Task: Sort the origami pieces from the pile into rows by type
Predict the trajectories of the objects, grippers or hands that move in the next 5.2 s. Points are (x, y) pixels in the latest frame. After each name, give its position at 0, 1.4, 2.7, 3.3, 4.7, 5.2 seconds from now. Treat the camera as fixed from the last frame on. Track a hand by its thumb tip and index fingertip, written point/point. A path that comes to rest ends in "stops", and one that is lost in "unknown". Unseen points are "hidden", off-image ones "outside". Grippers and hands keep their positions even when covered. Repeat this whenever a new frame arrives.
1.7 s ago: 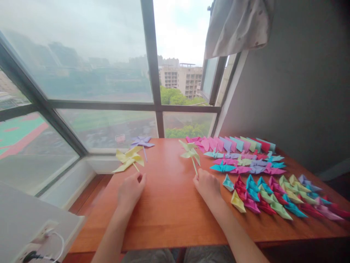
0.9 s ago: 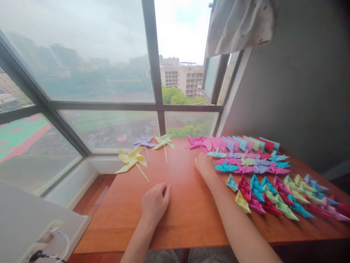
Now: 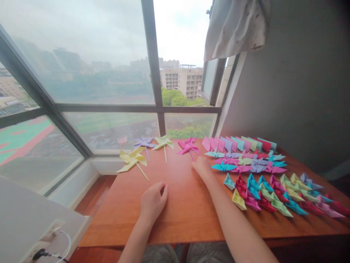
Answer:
large magenta paper pinwheel: (188, 147) (125, 176) (117, 177) stops
bunch of blue, red and yellow paper boats: (254, 192) (254, 192) (248, 189) (246, 194) (162, 156) (155, 163)
left hand: (166, 187)/(165, 194) (130, 172)/(123, 175) (251, 225)/(238, 183) (245, 226)/(234, 186) (159, 161)/(154, 150) (171, 166)/(171, 159)
right hand: (196, 163)/(197, 163) (163, 194)/(162, 191) (257, 195)/(258, 186) (260, 190)/(261, 180) (172, 147)/(174, 142) (223, 156)/(223, 149)

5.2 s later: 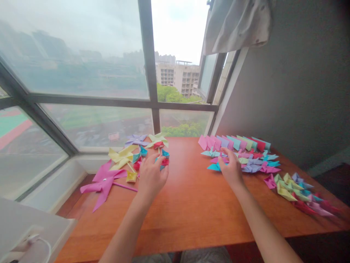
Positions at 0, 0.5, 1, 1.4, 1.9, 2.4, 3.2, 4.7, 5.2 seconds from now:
bunch of blue, pink and lavender paper cranes: (218, 160) (218, 160) (228, 159) (225, 159) (204, 155) (155, 144) (147, 145) stops
magenta and lavender cranes with blue boat: hidden hidden hidden hidden (232, 172) (232, 172) (236, 172) (173, 164) (173, 164)
bunch of yellow, green and red paper boats: (296, 193) (296, 193) (296, 193) (296, 193) (296, 193) (296, 193) (296, 193) (296, 193) (289, 189)
left hand: (165, 167)/(166, 159) (226, 172)/(218, 152) (226, 164)/(221, 152) (221, 161)/(220, 155) (200, 155)/(201, 150) (150, 136)/(151, 137) (229, 190)/(224, 167) (202, 187)/(206, 180) (221, 204)/(225, 193)
right hand: (220, 157)/(221, 149) (239, 157)/(241, 150) (229, 155)/(229, 151) (228, 154)/(224, 155) (209, 148)/(206, 150) (165, 137)/(163, 133) (244, 167)/(245, 160) (295, 176)/(291, 171) (298, 186)/(293, 183)

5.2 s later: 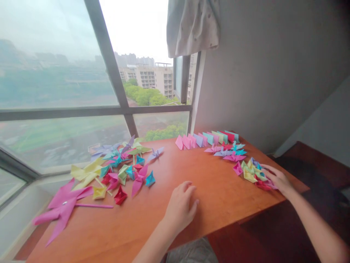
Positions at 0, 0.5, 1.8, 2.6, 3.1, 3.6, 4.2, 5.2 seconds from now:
bunch of yellow, green and red paper boats: (254, 174) (218, 179) (154, 178) (154, 178) (154, 178) (154, 178) hidden hidden
bunch of pink, lavender and teal paper cranes: (228, 151) (228, 151) (228, 151) (227, 152) (224, 157) (184, 163) (131, 183) (131, 183)
left hand: (195, 203)/(198, 191) (225, 213)/(214, 177) (128, 196)/(127, 185) (216, 160)/(209, 147) (216, 160)/(214, 154) (178, 167)/(176, 157) (108, 186)/(111, 182) (135, 168)/(134, 164)
right hand: (260, 171)/(257, 168) (222, 176)/(220, 171) (200, 153)/(201, 150) (236, 146)/(236, 144) (227, 152)/(227, 151) (189, 153)/(188, 152) (164, 152)/(163, 150) (168, 164)/(167, 160)

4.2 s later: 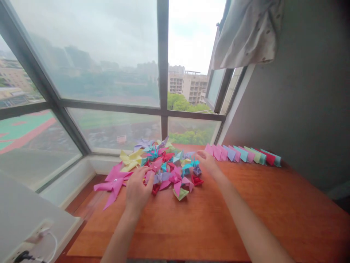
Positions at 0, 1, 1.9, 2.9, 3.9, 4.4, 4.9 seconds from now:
bunch of pink paper airplanes: (217, 152) (217, 152) (214, 150) (163, 149) (144, 159) stops
bunch of lavender, blue and pink paper airplanes: (237, 155) (237, 155) (237, 155) (237, 155) (235, 153) (234, 154) (179, 158)
left hand: (152, 173)/(153, 170) (172, 164)/(170, 160) (186, 195)/(193, 189) (184, 219)/(192, 218) (185, 214)/(192, 215) (184, 216)/(192, 217) (183, 218)/(191, 217)
right hand: (197, 156)/(196, 153) (200, 168)/(198, 164) (215, 152)/(215, 150) (171, 151)/(168, 148) (237, 154)/(238, 152) (240, 154)/(238, 152) (188, 157)/(182, 154)

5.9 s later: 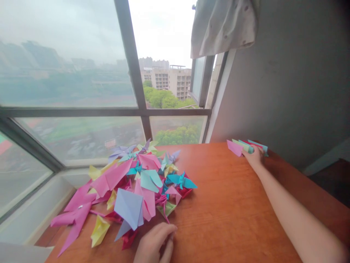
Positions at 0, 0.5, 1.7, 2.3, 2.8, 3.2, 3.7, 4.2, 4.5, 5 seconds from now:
bunch of pink and green paper airplanes: (240, 148) (240, 149) (132, 168) (145, 169) stops
red and light blue paper airplane pair: (259, 148) (259, 148) (259, 148) (259, 148) (255, 148) (251, 147) (206, 156) (168, 168) (171, 175) (171, 175)
left hand: (170, 237)/(177, 235) (168, 238)/(177, 235) (97, 225)/(103, 213) (140, 231)/(146, 221) unknown
right hand: (243, 150)/(249, 146) (248, 151)/(247, 151) (139, 174)/(127, 174) (237, 155)/(239, 154) (257, 150)/(261, 151) (256, 149)/(256, 150) (217, 154)/(211, 151) (179, 175)/(165, 177) (202, 182)/(196, 174) (186, 217)/(182, 211)

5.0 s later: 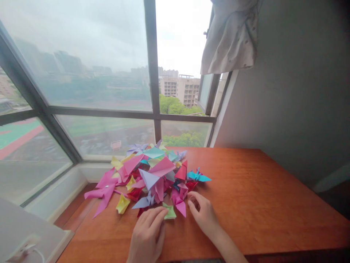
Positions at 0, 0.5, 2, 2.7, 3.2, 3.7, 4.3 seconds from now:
left hand: (161, 221)/(169, 212) (189, 223)/(194, 226) (196, 224)/(199, 231) stops
right hand: (191, 201)/(187, 197) (193, 199)/(190, 204) (198, 206)/(196, 216) stops

